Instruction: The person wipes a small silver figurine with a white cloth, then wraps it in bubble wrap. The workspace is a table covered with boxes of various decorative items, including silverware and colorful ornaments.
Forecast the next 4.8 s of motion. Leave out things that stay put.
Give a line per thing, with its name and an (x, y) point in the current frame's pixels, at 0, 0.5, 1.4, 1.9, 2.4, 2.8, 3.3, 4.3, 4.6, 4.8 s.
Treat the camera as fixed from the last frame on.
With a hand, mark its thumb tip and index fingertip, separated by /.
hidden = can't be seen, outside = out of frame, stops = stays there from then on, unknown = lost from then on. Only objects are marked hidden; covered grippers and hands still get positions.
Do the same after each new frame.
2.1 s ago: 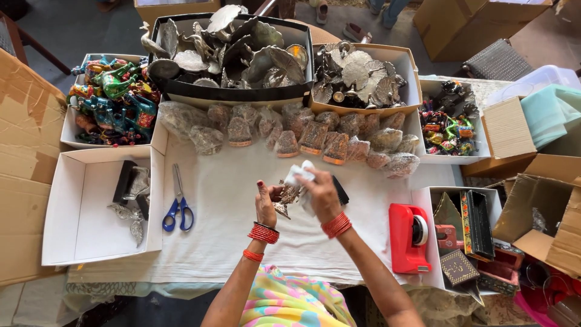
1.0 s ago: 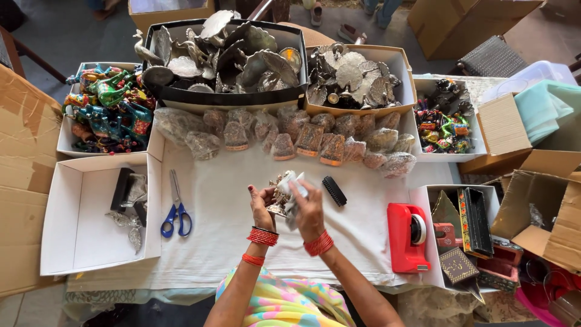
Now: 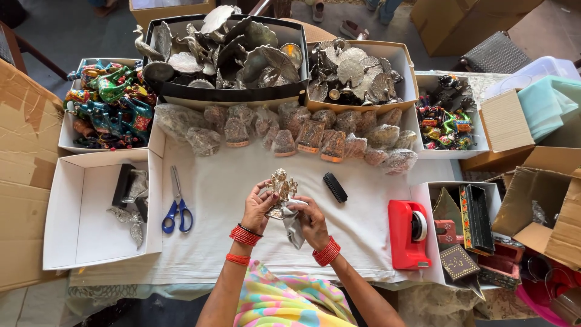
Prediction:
small silver figurine: (281, 192) (285, 192) (278, 190) (275, 191) (276, 188) (275, 189) (282, 207) (288, 210) (286, 204) (291, 212)
white cloth: (293, 224) (295, 222) (281, 221) (286, 219) (282, 223) (287, 213) (290, 193) (299, 187) (287, 210) (302, 186)
left hand: (275, 194)/(271, 181) (278, 196)/(277, 184) (260, 191)/(278, 191) (262, 189)/(278, 189) (266, 192)/(274, 183) (258, 190)/(277, 189) (274, 195)/(287, 197) (280, 203)/(291, 203) (277, 204)/(288, 200) (283, 205)/(294, 205)
right hand: (299, 212)/(288, 207) (303, 218)/(290, 211) (288, 223)/(278, 215) (289, 221)/(279, 209) (286, 220)/(276, 212) (294, 212)/(285, 203) (295, 191)/(291, 183) (308, 187)/(299, 180) (289, 213)/(284, 207) (308, 187)/(302, 178)

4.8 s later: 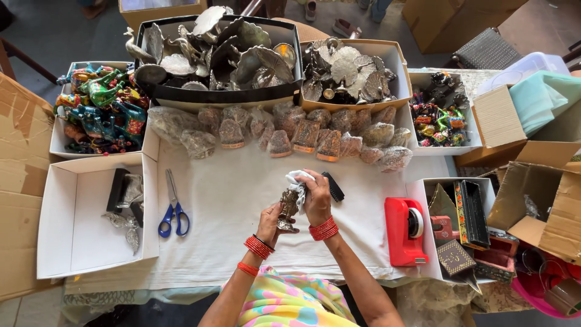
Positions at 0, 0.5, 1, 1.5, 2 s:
small silver figurine: (288, 210) (286, 209) (283, 206) (282, 192) (277, 200)
white cloth: (299, 183) (294, 188) (288, 199) (282, 210) (289, 219)
left hand: (280, 203)/(291, 203) (278, 199)/(290, 200) (275, 200)/(286, 200) (269, 194)/(282, 197) (268, 195)/(278, 196)
right hand: (305, 184)/(299, 176) (293, 189)/(291, 184) (290, 207)/(286, 199) (289, 218)/(281, 210) (293, 223)/(286, 213)

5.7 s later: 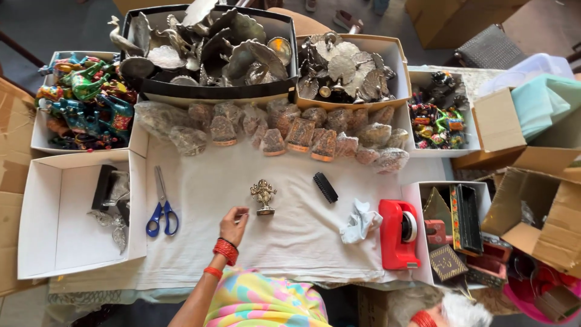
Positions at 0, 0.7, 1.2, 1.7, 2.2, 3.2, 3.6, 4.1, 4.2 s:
clear bubble wrap: (465, 311) (268, 214) (256, 193) (234, 178) (247, 159) (237, 171) (242, 174) (232, 178) (234, 181)
left hand: (247, 213)/(247, 209) (254, 205)/(255, 204) (209, 191)/(210, 188) (212, 190)/(170, 172) (239, 165)/(236, 158) (245, 164)/(240, 153) (239, 159)/(237, 154) stops
right hand: outside/(484, 316) (311, 205)/(291, 194) (312, 185)/(313, 181) (302, 184)/(303, 178) (282, 141)/(279, 140) (269, 153)/(271, 148) (265, 157)/(264, 154) (252, 163)/(259, 149) (249, 163)/(254, 154)

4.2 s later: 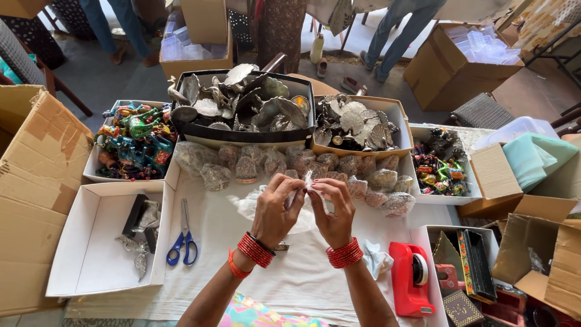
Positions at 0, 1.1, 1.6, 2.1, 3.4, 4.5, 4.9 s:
clear bubble wrap: (295, 207) (257, 197) (250, 190) (250, 198) (270, 218) (251, 216) (248, 216)
left hand: (303, 191)/(302, 184) (301, 194)/(296, 191) (311, 196)/(298, 185) (308, 197)/(306, 191) (285, 191)/(290, 198) (289, 192)/(295, 208) (288, 192)/(295, 207)
right hand: (309, 194)/(316, 186) (331, 185)/(326, 184) (328, 198)/(322, 188) (319, 193)/(315, 192) (341, 193)/(343, 197) (325, 204)/(327, 187) (341, 212)/(340, 215)

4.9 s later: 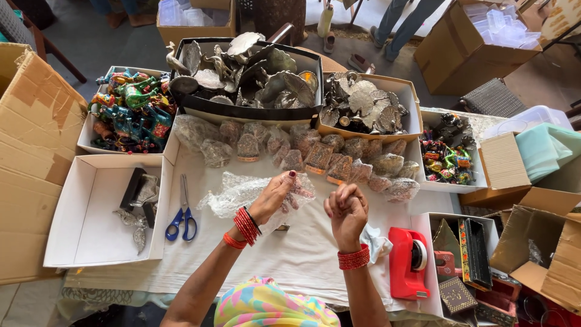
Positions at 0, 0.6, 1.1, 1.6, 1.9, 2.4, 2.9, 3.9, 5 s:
clear bubble wrap: (250, 195) (259, 196) (258, 197) (256, 195) (293, 194) (284, 191) (287, 233) (280, 213) (275, 214)
left hand: (292, 172)/(298, 188) (322, 205)/(308, 188) (322, 209)/(306, 194) (309, 190)/(304, 187) (300, 218)/(299, 195) (301, 188)/(306, 170) (318, 207)/(312, 185) (304, 217)/(303, 211) (299, 205)/(305, 201)
right hand: (345, 195)/(345, 198) (331, 191)/(334, 183) (325, 203)/(321, 189) (314, 204)/(313, 199) (345, 189)/(344, 190) (323, 221)/(308, 226) (331, 205)/(329, 199) (358, 229)/(335, 222) (320, 224)/(328, 219)

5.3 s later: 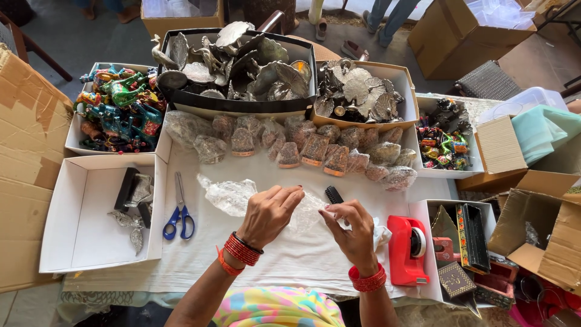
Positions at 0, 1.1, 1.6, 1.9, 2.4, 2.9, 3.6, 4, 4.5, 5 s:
clear bubble wrap: (268, 205) (249, 200) (267, 209) (281, 213) (249, 223) (249, 219) (253, 219) (249, 214) (247, 206) (295, 211)
left hand: (296, 197)/(300, 192) (301, 207)/(305, 201) (299, 200)/(299, 203) (290, 197)/(293, 192) (320, 229)/(317, 202) (314, 204)/(313, 208) (303, 195)/(308, 202) (292, 187)/(295, 193) (316, 195)/(306, 183) (294, 204)/(292, 198)
right hand: (321, 214)/(328, 209) (316, 210)/(316, 200) (324, 214)/(323, 209) (336, 212)/(338, 208) (344, 200)/(341, 196) (351, 201)/(338, 186) (333, 201)/(334, 200) (352, 197)/(354, 191) (307, 215)/(304, 203) (335, 204)/(333, 201)

